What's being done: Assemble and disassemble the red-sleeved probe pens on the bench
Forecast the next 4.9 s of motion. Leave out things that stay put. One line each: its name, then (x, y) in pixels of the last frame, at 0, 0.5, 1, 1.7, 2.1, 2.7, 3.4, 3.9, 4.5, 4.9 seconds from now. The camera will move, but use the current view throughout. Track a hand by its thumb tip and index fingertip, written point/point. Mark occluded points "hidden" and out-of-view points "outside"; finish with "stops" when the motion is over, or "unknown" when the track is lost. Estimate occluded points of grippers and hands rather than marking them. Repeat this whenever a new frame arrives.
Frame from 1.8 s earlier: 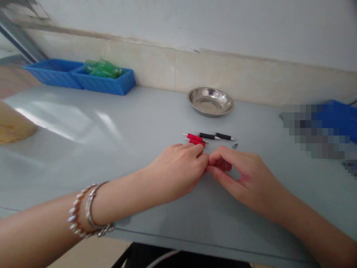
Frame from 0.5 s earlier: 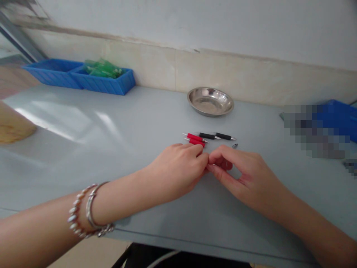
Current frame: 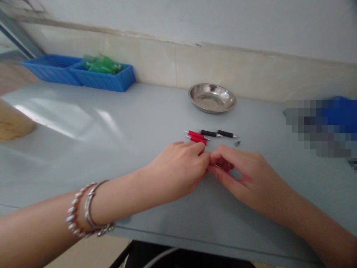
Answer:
red-sleeved probe pen: hidden hidden (211, 158) (210, 151) (215, 146) (215, 142) (214, 143) (213, 146) (208, 160) (209, 159)
conical metal pen tip: hidden hidden hidden (226, 148) (228, 146) (230, 142) (228, 143) (227, 144) (224, 172) (222, 187)
left hand: (199, 168)/(200, 167) (200, 170)/(201, 169) (219, 161)/(206, 162) (212, 157)/(207, 152) (215, 150)/(212, 147) (213, 147)/(210, 146) (212, 146)/(210, 146) (211, 148)/(209, 148) (205, 165)/(203, 163) (205, 165)/(203, 163)
right hand: (214, 168)/(214, 174) (214, 168)/(213, 174) (216, 155)/(219, 163) (221, 151)/(222, 154) (225, 143)/(229, 157) (224, 149)/(224, 144) (227, 145)/(226, 144) (227, 147)/(224, 147) (213, 160)/(211, 165) (213, 159)/(212, 166)

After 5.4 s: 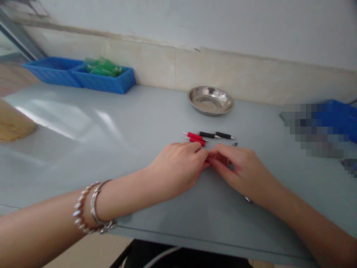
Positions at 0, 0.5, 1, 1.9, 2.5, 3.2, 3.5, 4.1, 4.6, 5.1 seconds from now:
red-sleeved probe pen: (207, 160) (211, 151) (212, 149) (208, 150) (202, 156) (202, 156) (202, 156) (204, 160) (205, 161) (205, 164)
left hand: (200, 164)/(204, 161) (208, 150)/(206, 152) (210, 150)/(208, 151) (204, 151)/(202, 151) (199, 157)/(199, 152) (201, 159)/(201, 153) (201, 160)/(199, 154) (203, 163)/(200, 159) (202, 164)/(201, 160) (197, 166)/(199, 164)
right hand: (212, 160)/(210, 166) (215, 148)/(215, 159) (217, 146)/(223, 163) (216, 150)/(216, 154) (213, 156)/(214, 165) (214, 154)/(215, 161) (213, 156)/(213, 163) (211, 161)/(212, 166) (210, 162)/(213, 169) (210, 165)/(211, 169)

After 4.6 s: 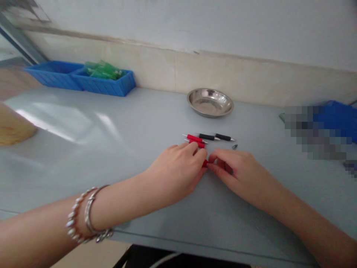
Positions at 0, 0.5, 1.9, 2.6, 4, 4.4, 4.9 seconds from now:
right hand: (210, 165)/(213, 172) (210, 168)/(211, 172) (214, 158)/(214, 162) (214, 158)/(214, 163) (213, 159)/(214, 164) (212, 159)/(215, 166) (212, 161)/(215, 168)

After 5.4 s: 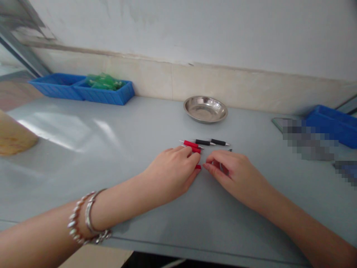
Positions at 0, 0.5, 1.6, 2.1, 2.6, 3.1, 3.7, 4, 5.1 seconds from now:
left hand: (198, 169)/(194, 166) (197, 169)/(195, 166) (195, 171)/(196, 169) (194, 171)/(196, 170) (191, 174)/(197, 171) (190, 174)/(196, 172) (190, 174)/(197, 172) (190, 175)/(197, 173) (189, 175)/(195, 175)
right hand: (207, 165)/(211, 173) (206, 167)/(209, 174) (206, 168)/(209, 176) (204, 170)/(208, 177) (202, 173)/(202, 175) (203, 173)/(203, 177) (203, 174)/(203, 177) (204, 177)/(203, 178) (207, 178)/(202, 179)

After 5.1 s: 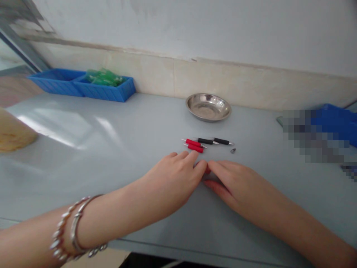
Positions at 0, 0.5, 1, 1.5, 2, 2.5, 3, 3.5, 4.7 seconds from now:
red-sleeved probe pen: hidden hidden hidden (206, 167) (206, 165) (203, 154) (204, 155) stops
left hand: (190, 176)/(197, 176) (193, 174)/(198, 172) (196, 174)/(199, 171) (198, 172)/(204, 166) (203, 167)/(203, 167) (204, 157)/(202, 155) (204, 160)/(200, 161) (204, 159)/(203, 158) (206, 160)/(203, 158)
right hand: (209, 179)/(203, 180) (206, 175)/(206, 178) (208, 170)/(209, 175) (208, 167)/(210, 174) (208, 163)/(213, 173) (214, 156)/(210, 154) (207, 172)/(207, 172) (215, 154)/(214, 141) (211, 160)/(204, 150)

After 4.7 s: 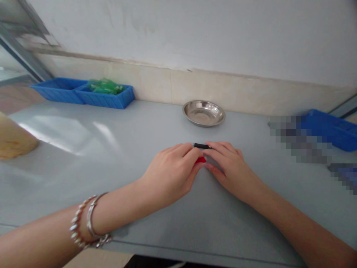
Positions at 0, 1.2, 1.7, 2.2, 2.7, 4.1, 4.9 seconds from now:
red-sleeved probe pen: (201, 160) (198, 159) (198, 159) (193, 151) (185, 142) (197, 163) (195, 163)
red-sleeved probe pen: hidden hidden (184, 193) (173, 211) (168, 238) hidden hidden
conical metal pen tip: hidden (245, 197) (245, 197) (245, 197) (245, 197) (241, 193) (225, 165)
left hand: (202, 162)/(199, 161) (199, 163)/(195, 165) (198, 162)/(194, 165) (195, 155)/(194, 154) (189, 144)/(187, 144) (201, 166)/(202, 164) (197, 170)/(199, 165)
right hand: (207, 163)/(201, 154) (209, 153)/(205, 150) (204, 156)/(201, 144) (206, 157)/(200, 151) (161, 247)/(145, 241) (247, 192)/(245, 195) (227, 172)/(223, 173)

